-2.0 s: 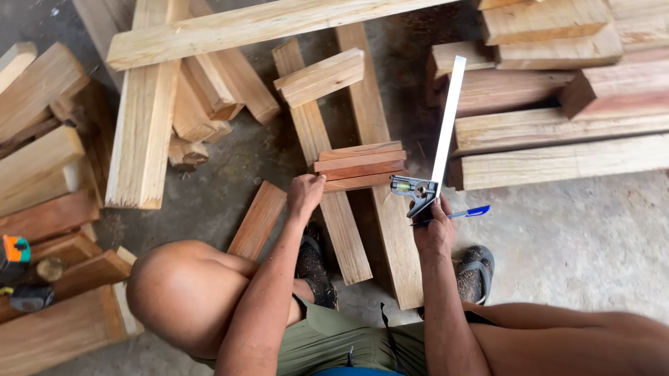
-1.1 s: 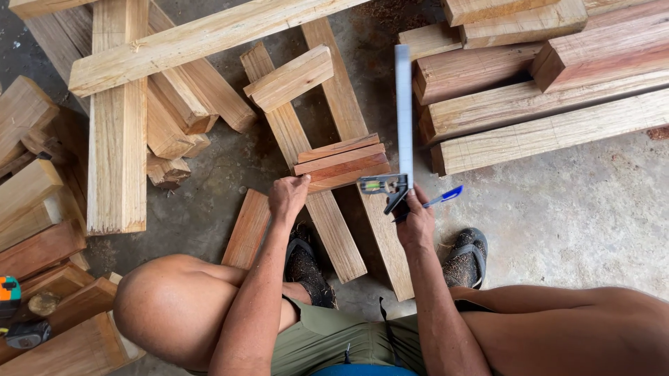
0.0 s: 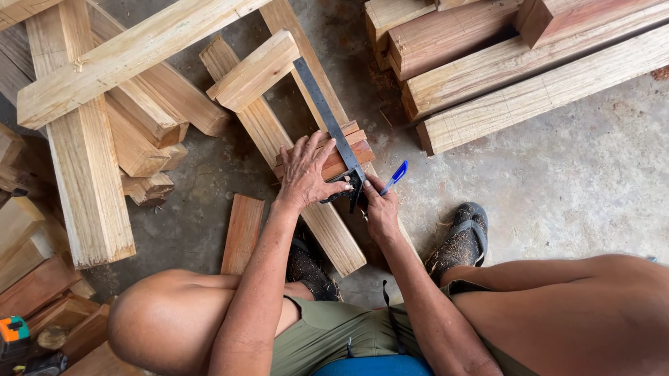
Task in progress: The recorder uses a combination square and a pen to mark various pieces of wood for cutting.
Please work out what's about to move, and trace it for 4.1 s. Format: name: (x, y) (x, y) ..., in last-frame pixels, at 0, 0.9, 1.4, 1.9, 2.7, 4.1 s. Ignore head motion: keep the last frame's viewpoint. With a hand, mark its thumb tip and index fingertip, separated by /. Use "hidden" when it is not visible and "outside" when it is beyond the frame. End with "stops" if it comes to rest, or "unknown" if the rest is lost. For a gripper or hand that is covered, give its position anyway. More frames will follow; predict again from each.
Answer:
blue ballpoint pen: (390, 185) (387, 185) (387, 183) (386, 181) (369, 140) (366, 146)
left hand: (347, 190)/(332, 141) (338, 180)/(343, 151) (337, 179)/(344, 151) (335, 179)/(343, 151) (332, 181)/(340, 150) (330, 182)/(340, 146)
right hand: (365, 182)/(360, 173) (365, 182)/(360, 169) (364, 180)/(360, 167) (363, 179)/(359, 166) (352, 137)/(353, 129) (349, 147)/(348, 138)

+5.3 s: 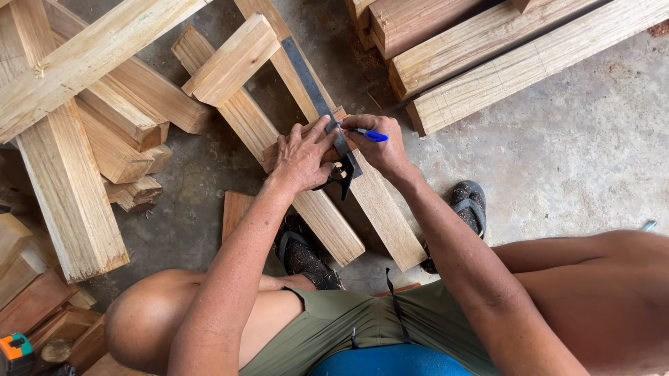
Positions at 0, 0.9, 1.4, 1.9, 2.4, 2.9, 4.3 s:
blue ballpoint pen: (365, 133) (377, 137) (378, 147) (370, 152) (371, 149) (372, 147) (402, 104)
right hand: (344, 133)/(343, 123) (357, 140)/(353, 129) (364, 167)/(369, 159) (359, 157)/(352, 153) (358, 155)/(354, 152) (359, 154)/(354, 149) (394, 103)/(382, 113)

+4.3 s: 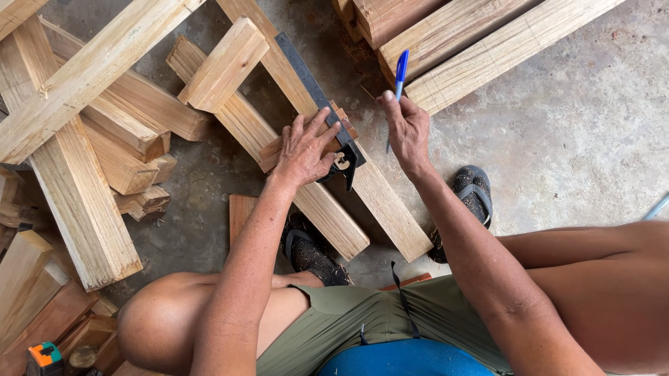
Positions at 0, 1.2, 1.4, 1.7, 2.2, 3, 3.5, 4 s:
metal combination square: (326, 111) (327, 112) (327, 111) (329, 110) (326, 109) (328, 110) (329, 107) (349, 85)
blue ballpoint pen: (397, 97) (358, 112) (355, 112) (359, 115) (364, 125) (376, 136) (372, 132) (398, 114)
left hand: (330, 158)/(337, 128) (327, 158)/(338, 128) (328, 159)/(337, 128) (328, 157)/(338, 128) (327, 157)/(337, 126) (327, 156)/(337, 126) (330, 154)/(338, 124) (355, 129)/(364, 99)
right hand: (388, 96)/(378, 108) (344, 116)/(341, 106) (341, 114)/(336, 104) (343, 119)/(341, 108) (351, 131)/(341, 122) (363, 149)/(361, 143) (357, 140)/(354, 131) (384, 122)/(382, 124)

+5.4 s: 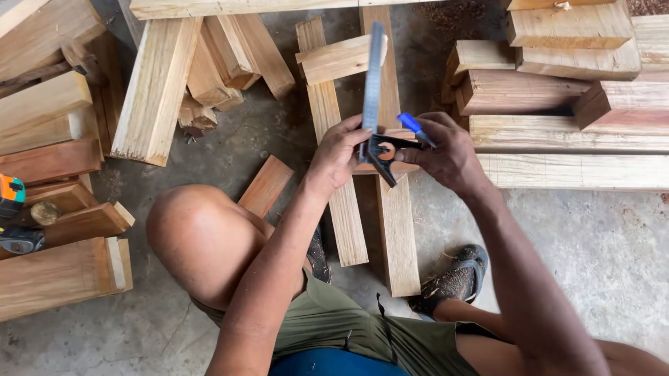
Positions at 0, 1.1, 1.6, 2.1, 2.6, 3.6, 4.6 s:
metal combination square: (371, 117) (359, 136) (357, 138) (354, 138) (352, 136) (349, 135) (358, 130)
blue ballpoint pen: (418, 131) (391, 182) (393, 185) (390, 186) (392, 181) (392, 178) (335, 143)
left hand: (371, 127)/(381, 124) (386, 202)/(373, 141) (387, 176)/(393, 145) (389, 176)/(386, 146) (385, 174)/(386, 146) (385, 176)/(388, 145) (387, 179)/(388, 174)
right hand: (398, 156)/(408, 122) (389, 193)/(389, 173) (389, 196)/(389, 176) (388, 197)/(385, 175) (388, 193)/(387, 169) (386, 193)/(385, 169) (332, 156)/(333, 147)

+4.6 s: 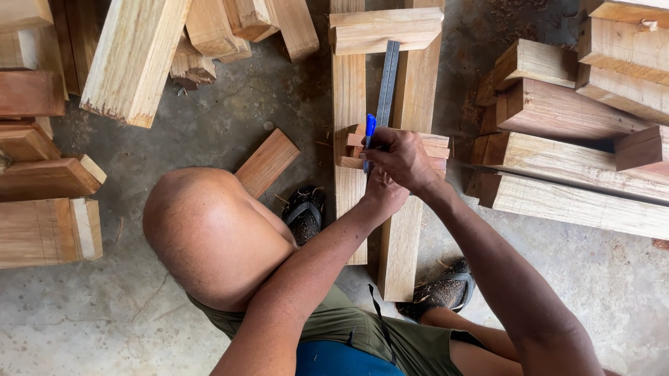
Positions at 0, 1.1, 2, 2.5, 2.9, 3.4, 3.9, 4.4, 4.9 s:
blue ballpoint pen: (368, 140) (353, 192) (357, 167) (365, 115) (381, 110) (429, 170) (419, 181) (414, 184) (414, 184)
left hand: (405, 179)/(406, 173) (424, 177)/(417, 140) (415, 168)/(418, 141) (408, 178)/(415, 152) (409, 179)/(420, 150) (403, 174)/(418, 146) (403, 177)/(417, 144) stops
right hand: (363, 154)/(364, 144) (359, 172)/(353, 176) (363, 157)/(356, 152) (358, 126)/(363, 122) (373, 103)/(368, 100) (421, 189)/(422, 164) (410, 197)/(416, 170) (407, 198)/(412, 171) (405, 198)/(411, 172)

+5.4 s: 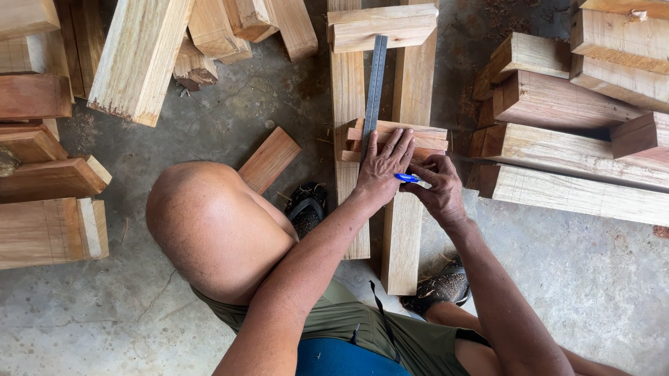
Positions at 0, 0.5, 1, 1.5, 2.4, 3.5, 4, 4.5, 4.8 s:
metal combination square: (371, 117) (373, 116) (374, 112) (374, 109) (370, 116) (373, 111) (373, 101) (368, 121) (381, 116)
blue ballpoint pen: (410, 179) (457, 132) (362, 133) (357, 118) (361, 146) (359, 143) (362, 109) (409, 86) (480, 196)
left hand: (403, 175)/(412, 139) (394, 165)/(413, 138) (400, 170)/(405, 154) (404, 169)/(407, 148) (411, 163)/(411, 135) (405, 164)/(405, 148) (399, 168)/(410, 147) (391, 179)/(411, 153) (411, 178)/(412, 148)
right hand: (402, 191)/(408, 163) (442, 141)/(436, 144) (356, 145)/(361, 139) (351, 138)/(361, 134) (354, 145)/(350, 143) (356, 132)/(351, 128) (352, 121)/(361, 118) (402, 91)/(399, 85) (474, 180)/(461, 181)

